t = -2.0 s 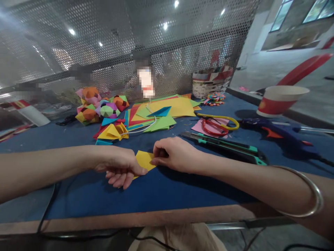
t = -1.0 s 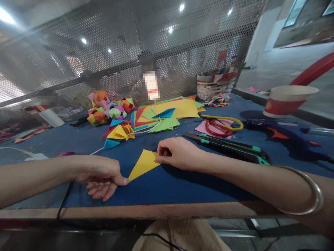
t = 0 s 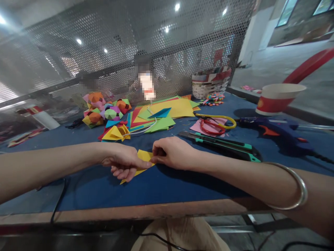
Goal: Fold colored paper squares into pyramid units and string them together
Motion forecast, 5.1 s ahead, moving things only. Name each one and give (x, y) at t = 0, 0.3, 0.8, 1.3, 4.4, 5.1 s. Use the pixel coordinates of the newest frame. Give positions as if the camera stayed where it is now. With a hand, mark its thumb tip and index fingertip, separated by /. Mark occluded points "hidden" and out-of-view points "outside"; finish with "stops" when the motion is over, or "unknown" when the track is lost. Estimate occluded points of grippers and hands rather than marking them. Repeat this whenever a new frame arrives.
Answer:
left hand: (155, 167)/(129, 182) (150, 171)/(128, 183) (134, 180)/(116, 188) (124, 189)/(95, 200) (133, 181)/(142, 177) (132, 183)/(141, 178)
right hand: (153, 161)/(155, 159) (153, 161)/(155, 158) (152, 161)/(155, 160) (152, 161)/(156, 160) (160, 165)/(155, 150) (152, 161)/(156, 154)

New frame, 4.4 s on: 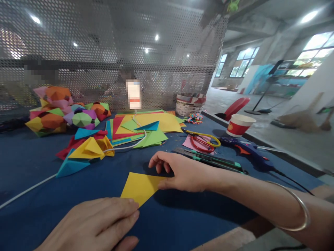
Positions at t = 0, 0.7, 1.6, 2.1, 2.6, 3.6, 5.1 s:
yellow paper square: (140, 188) (138, 188) (140, 189) (134, 194) (132, 196) (137, 181) (132, 195)
left hand: (130, 229)/(140, 217) (128, 234)/(139, 219) (129, 221)/(128, 232) unknown
right hand: (157, 191)/(149, 171) (147, 187)/(150, 175) (148, 194)/(150, 176) (147, 192)/(150, 176) (143, 200)/(147, 180) (147, 174)/(160, 173) (153, 191)/(137, 200)

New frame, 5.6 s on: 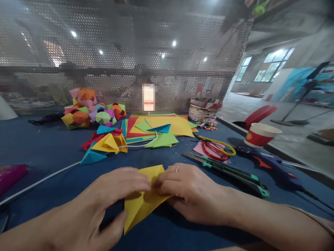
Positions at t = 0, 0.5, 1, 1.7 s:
yellow paper square: (146, 195) (146, 193) (147, 203) (147, 203)
left hand: (121, 207)/(146, 185) (132, 207)/(140, 209) (130, 192)/(127, 204) (127, 192)/(118, 208)
right hand: (165, 193)/(159, 201) (163, 204)/(162, 212) (159, 190)/(165, 196) (161, 188)/(168, 191)

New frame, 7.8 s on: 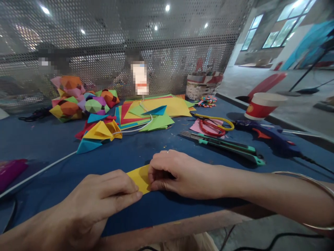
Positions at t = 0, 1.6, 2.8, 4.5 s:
left hand: (125, 200)/(144, 200) (120, 193)/(139, 210) (120, 201)/(146, 202) unknown
right hand: (149, 189)/(155, 188) (151, 187)/(155, 187) (153, 184)/(153, 190) (166, 157)/(165, 168)

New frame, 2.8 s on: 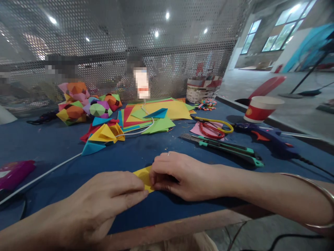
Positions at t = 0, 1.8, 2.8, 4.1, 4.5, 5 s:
yellow paper square: (144, 179) hidden (152, 190) (144, 183) (142, 178) (142, 175)
right hand: (155, 185)/(155, 191) (168, 158)/(167, 169) (148, 178)/(164, 186) (162, 183)/(168, 191) (151, 187)/(159, 189) (151, 166)/(167, 172)

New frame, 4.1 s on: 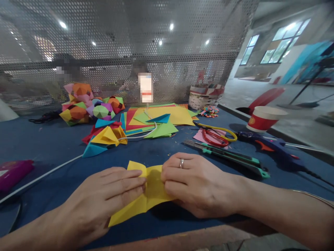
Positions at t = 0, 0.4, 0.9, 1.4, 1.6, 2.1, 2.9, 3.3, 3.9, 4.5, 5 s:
yellow paper square: (147, 190) (146, 184) (145, 181) (145, 180) (145, 181) (151, 179) (149, 178) (149, 177) (150, 179) (145, 178) (146, 180)
left hand: (119, 197)/(151, 198) (133, 195)/(139, 201) (136, 175)/(128, 187) (130, 170)/(120, 183) (131, 171)/(120, 183) (127, 201)/(152, 187) (128, 200)/(151, 190) (127, 200)/(151, 190) (129, 205)/(150, 192) (134, 231)/(144, 198) unknown
right hand: (167, 191)/(172, 200) (155, 194)/(163, 197) (154, 172)/(171, 179) (161, 174)/(173, 178) (160, 174)/(173, 177) (161, 174)/(171, 177) (162, 170)/(170, 177) (161, 167)/(169, 176) (163, 170)/(157, 165) (163, 186)/(145, 196) (171, 185)/(166, 203)

